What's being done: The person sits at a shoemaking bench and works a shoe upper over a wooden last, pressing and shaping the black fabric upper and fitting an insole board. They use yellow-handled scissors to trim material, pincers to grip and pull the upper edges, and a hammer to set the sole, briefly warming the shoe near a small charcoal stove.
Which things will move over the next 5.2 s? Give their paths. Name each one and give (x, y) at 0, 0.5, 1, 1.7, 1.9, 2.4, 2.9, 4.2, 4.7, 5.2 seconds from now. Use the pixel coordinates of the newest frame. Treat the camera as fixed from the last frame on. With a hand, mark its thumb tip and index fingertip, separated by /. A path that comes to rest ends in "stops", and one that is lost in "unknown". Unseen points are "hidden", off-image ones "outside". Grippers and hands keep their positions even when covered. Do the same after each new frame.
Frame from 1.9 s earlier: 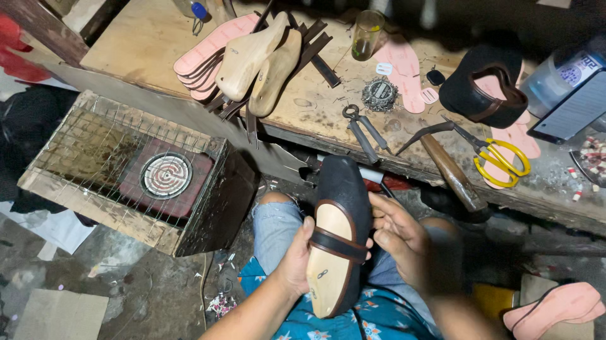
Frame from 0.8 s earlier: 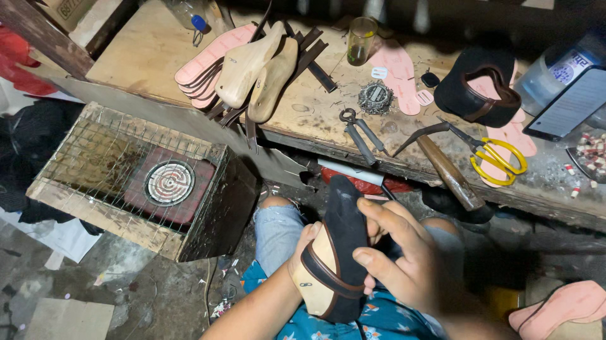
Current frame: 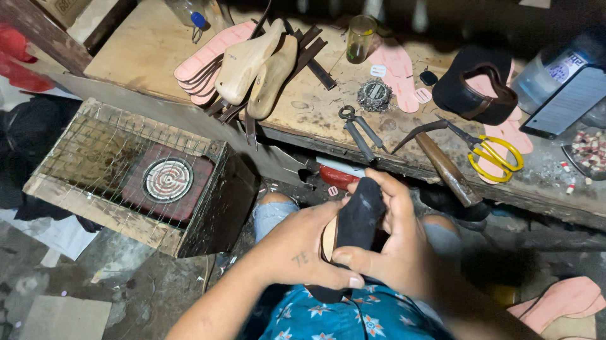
black shoe with brown strap on a wooden last: (350, 236) (343, 248) (351, 246) (352, 245) (352, 243) (352, 243) (351, 245) (342, 242) stops
left hand: (349, 285)/(350, 209) (349, 273)/(357, 225) (361, 271)/(363, 226) (361, 271)/(360, 223) (363, 269)/(360, 222) (362, 271)/(359, 222) (360, 275)/(356, 225) (354, 271)/(355, 219) (350, 271)/(353, 220) (352, 270)/(351, 223)
right hand: (339, 255)/(372, 171) (369, 212)/(358, 189) (378, 214)/(372, 189) (381, 212)/(369, 190) (378, 214)/(370, 191) (379, 212)/(369, 192) (377, 218)/(369, 194) (368, 218)/(363, 196) (368, 212)/(359, 193) (366, 218)/(363, 197)

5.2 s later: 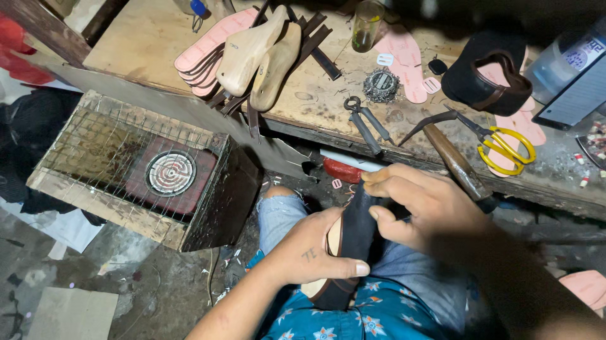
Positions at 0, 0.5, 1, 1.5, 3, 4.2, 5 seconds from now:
black shoe with brown strap on a wooden last: (352, 243) (352, 243) (351, 242) (348, 242) (345, 244) (327, 237) (329, 235)
left hand: (364, 272)/(361, 221) (364, 272)/(361, 219) (362, 271)/(362, 217) (358, 272)/(357, 216) (359, 278)/(352, 215) (345, 273)/(321, 213) (346, 268)/(326, 214)
right hand: (380, 218)/(376, 195) (378, 212)/(373, 194) (377, 211)/(373, 195) (376, 212)/(371, 194) (368, 230)/(371, 218) (337, 245)/(353, 217) (338, 242)/(350, 221)

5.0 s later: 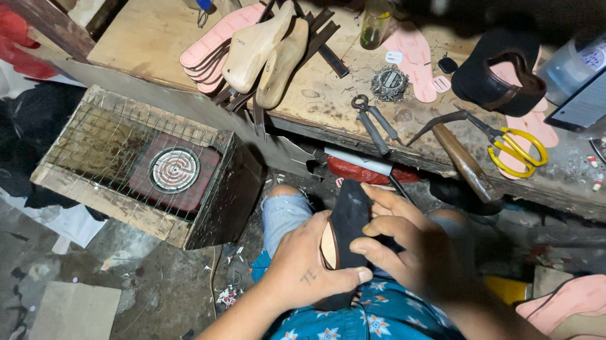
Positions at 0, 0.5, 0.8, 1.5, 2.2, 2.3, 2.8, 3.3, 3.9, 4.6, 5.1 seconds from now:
black shoe with brown strap on a wooden last: (346, 242) (343, 242) (342, 244) (351, 249) (361, 246) (363, 247) (363, 246) (348, 246) stops
left hand: (365, 278)/(341, 219) (361, 279)/(340, 219) (360, 281)/(342, 217) (363, 280)/(355, 222) (374, 281)/(360, 223) (378, 280)/(361, 216) (375, 286)/(363, 213) (359, 277)/(357, 217) (367, 276)/(343, 217) (368, 273)/(345, 211) (369, 274)/(347, 216)
right hand: (355, 250)/(369, 228) (355, 248)/(370, 221) (355, 250)/(369, 218) (380, 226)/(372, 188) (394, 223)/(384, 195) (396, 218)/(384, 197) (407, 206)/(392, 192) (373, 226)/(371, 188) (364, 235)/(370, 219) (375, 219)/(373, 209) (382, 230)/(379, 221)

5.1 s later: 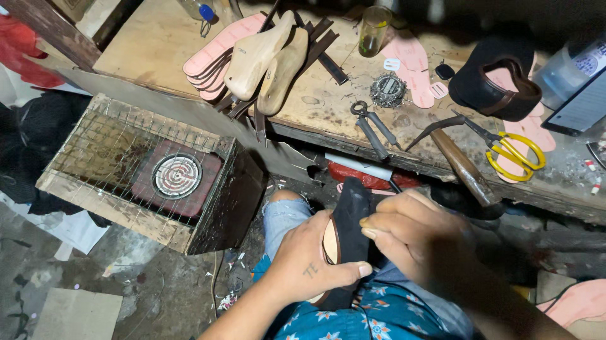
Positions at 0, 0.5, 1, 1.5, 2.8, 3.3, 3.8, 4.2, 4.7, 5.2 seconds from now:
black shoe with brown strap on a wooden last: (347, 241) (350, 241) (316, 220) (340, 190) outside hidden hidden hidden hidden hidden
pale bare wooden shoe last: (257, 56) (257, 56) (257, 56) (257, 56) (257, 56) (257, 56) (257, 56) (254, 51) (279, 49) (351, 198)
left hand: (365, 272)/(344, 217) (367, 273)/(348, 222) (324, 236)/(325, 195) (338, 251)/(357, 225) outside outside unknown
right hand: (377, 229)/(374, 221) (375, 222)/(376, 210) (356, 276)/(351, 221) (375, 263)/(359, 210) (384, 185)/(383, 175) (393, 137)/(397, 128) (389, 146)/(393, 137) (399, 172)/(400, 161) (421, 246)/(421, 233) (455, 284)/(473, 243)

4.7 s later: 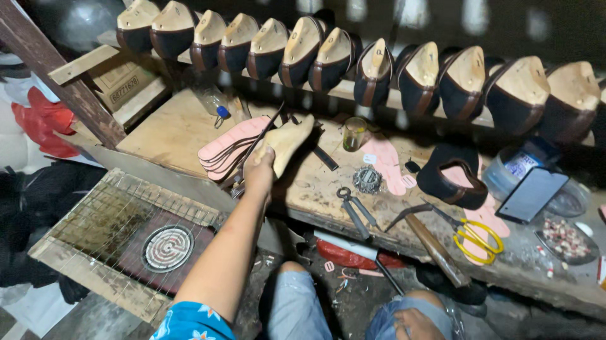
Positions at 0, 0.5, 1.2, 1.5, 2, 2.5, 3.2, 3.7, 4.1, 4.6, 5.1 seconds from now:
pale bare wooden shoe last: (281, 146) (338, 274) (385, 308) (394, 307) (386, 303) (368, 319) (357, 329) stops
pink insole board with brown underside: hidden outside outside outside outside (417, 288) (323, 293) (303, 329) (322, 336) (320, 333) (330, 305)
wooden-handled cobbler's hammer: (429, 243) (429, 243) (429, 243) (429, 243) (429, 243) (429, 243) (419, 230) (428, 249) (398, 315) (430, 312) (428, 334)
left hand: (270, 148)/(270, 145) (310, 281)/(330, 292) (387, 298)/(388, 307) (388, 297)/(390, 304) (362, 297)/(357, 286) (339, 321)/(339, 307) (285, 293)/(289, 285) (295, 302)/(300, 295) (336, 315)/(341, 309) (332, 313)/(337, 308) (337, 319)/(338, 309)
right hand: (397, 317)/(396, 305) outside/(436, 312) outside outside outside (425, 325)/(410, 310) (400, 286)/(406, 265) (409, 295)/(406, 275) (398, 336)/(374, 311) outside/(398, 331) outside/(401, 324)

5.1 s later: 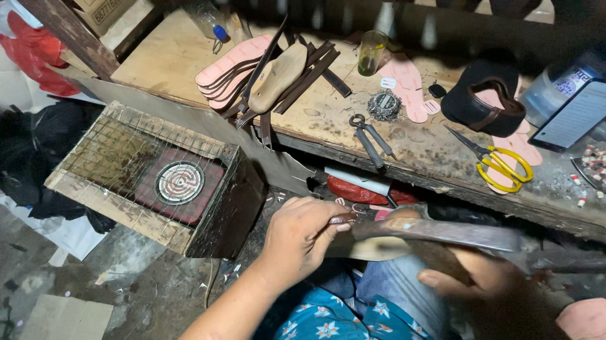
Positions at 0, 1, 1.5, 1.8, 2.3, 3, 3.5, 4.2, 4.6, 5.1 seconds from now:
pale bare wooden shoe last: (371, 247) (371, 247) (371, 247) (371, 247) (371, 247) (371, 247) (382, 186) (286, 227) (247, 239) (238, 221)
pink insole board with brown underside: (339, 231) (290, 169) (278, 182) (327, 204) (342, 220) (375, 213) (374, 205) (62, 239) (117, 251) (135, 201)
wooden-handled cobbler's hammer: (443, 257) (421, 254) (414, 269) (414, 256) (436, 214) (455, 159) (460, 168) stops
left hand: (344, 226)/(346, 214) (332, 210)/(330, 193) (344, 224)/(343, 216) (361, 252)/(364, 238) (341, 207)/(343, 190) (400, 221)/(391, 207) (351, 230)/(354, 201) (105, 257)/(91, 253) (122, 262)/(118, 256) (135, 233)/(132, 226)
right hand: (431, 273)/(421, 237) (408, 257)/(401, 244) (392, 268)/(393, 258) (384, 267)/(391, 249) (422, 217)/(420, 204) (450, 168)/(458, 149) (392, 232)/(396, 197) (340, 242)/(347, 215) (323, 249)/(328, 222) (318, 237)/(320, 215)

